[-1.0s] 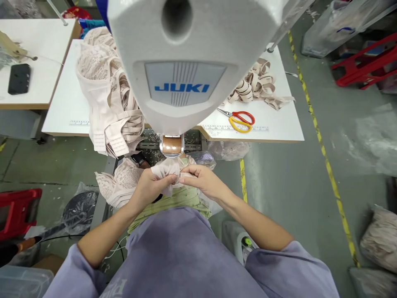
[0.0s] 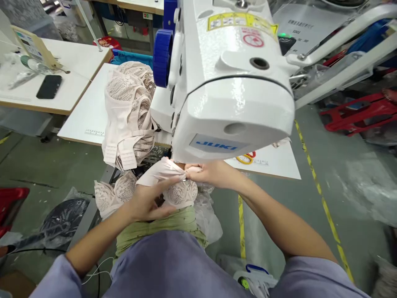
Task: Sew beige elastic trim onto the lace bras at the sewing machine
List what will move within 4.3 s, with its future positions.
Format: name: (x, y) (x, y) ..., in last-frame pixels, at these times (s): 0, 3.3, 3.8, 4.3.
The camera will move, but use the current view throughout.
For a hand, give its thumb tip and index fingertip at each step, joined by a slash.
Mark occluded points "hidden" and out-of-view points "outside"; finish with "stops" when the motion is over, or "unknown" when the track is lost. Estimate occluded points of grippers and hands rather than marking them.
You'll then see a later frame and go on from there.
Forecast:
beige lace bra: (172, 183) (174, 176) (177, 179) (183, 200)

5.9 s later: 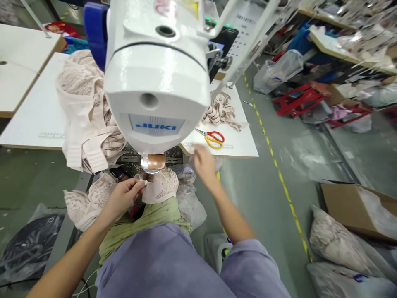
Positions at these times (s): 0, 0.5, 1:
beige lace bra: (160, 187) (153, 192) (150, 193)
red and yellow scissors: (212, 138) (196, 175) (155, 208)
right hand: (193, 156)/(187, 151) (200, 179)/(202, 171) (168, 208)/(166, 197)

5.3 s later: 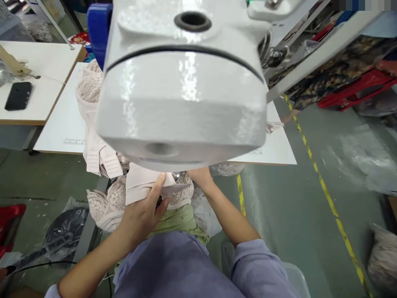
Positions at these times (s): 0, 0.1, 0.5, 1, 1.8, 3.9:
beige lace bra: (161, 187) (163, 187) (163, 188) (166, 188) (183, 209) (169, 185)
left hand: (166, 198)/(163, 173) (167, 199)/(164, 174) (168, 200)/(170, 175) (173, 202)/(176, 177) (194, 260)/(193, 223) (161, 194)/(160, 187)

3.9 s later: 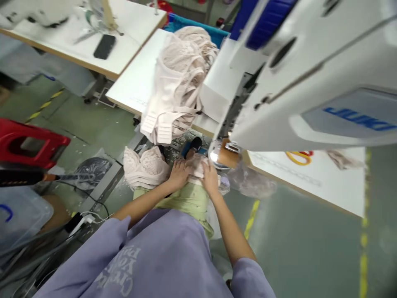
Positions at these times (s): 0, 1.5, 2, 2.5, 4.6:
beige lace bra: (196, 169) (228, 211) (224, 192) (215, 190) (218, 174)
beige elastic strap: hidden hidden (319, 104) (261, 173) hidden
left hand: (187, 173)/(188, 167) (228, 188)/(211, 191) (217, 183)/(203, 190) (212, 175)/(214, 174) (227, 158)/(233, 157)
right hand: (198, 176)/(201, 163) (298, 123)/(296, 125) (323, 93)/(315, 100) (268, 162)/(261, 161) unknown

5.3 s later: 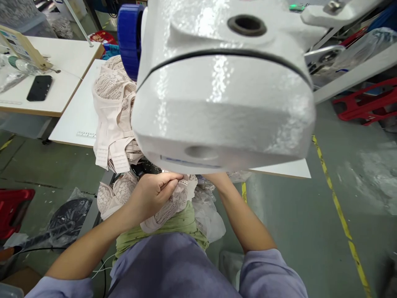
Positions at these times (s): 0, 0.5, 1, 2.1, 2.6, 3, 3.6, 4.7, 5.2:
beige lace bra: (174, 199) (177, 194) (177, 191) (174, 191) (175, 191) (175, 190) (178, 188) (198, 226) (172, 202)
beige elastic strap: hidden hidden hidden hidden hidden hidden hidden (229, 211) (216, 193)
left hand: (175, 181)/(182, 176) (164, 182)/(170, 179) (166, 184)/(171, 182) (166, 178)/(172, 178) (167, 177)/(165, 188) (159, 175)/(159, 175) (164, 176)/(163, 176) (193, 244)/(189, 250) (132, 185)/(135, 183)

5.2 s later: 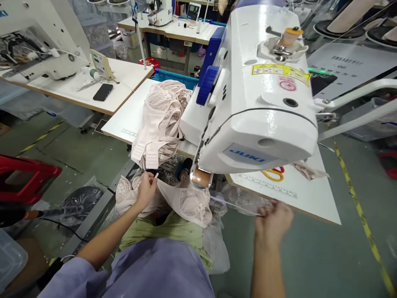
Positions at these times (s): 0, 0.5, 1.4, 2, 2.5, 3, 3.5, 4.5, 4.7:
beige lace bra: (189, 204) (197, 198) (197, 201) (197, 204) (197, 201) (197, 202) (202, 199) (204, 193) (204, 194)
beige elastic strap: (234, 206) (196, 208) (192, 210) (195, 209) (193, 209) (201, 199) (206, 206) (210, 178) (210, 179)
left hand: (158, 179)/(160, 179) (192, 206)/(191, 201) (190, 208)/(190, 210) (191, 200)/(191, 203) (190, 198)/(187, 205) (195, 203)/(196, 204) (199, 202)/(200, 204) (187, 180)/(201, 180) (188, 180)/(200, 179)

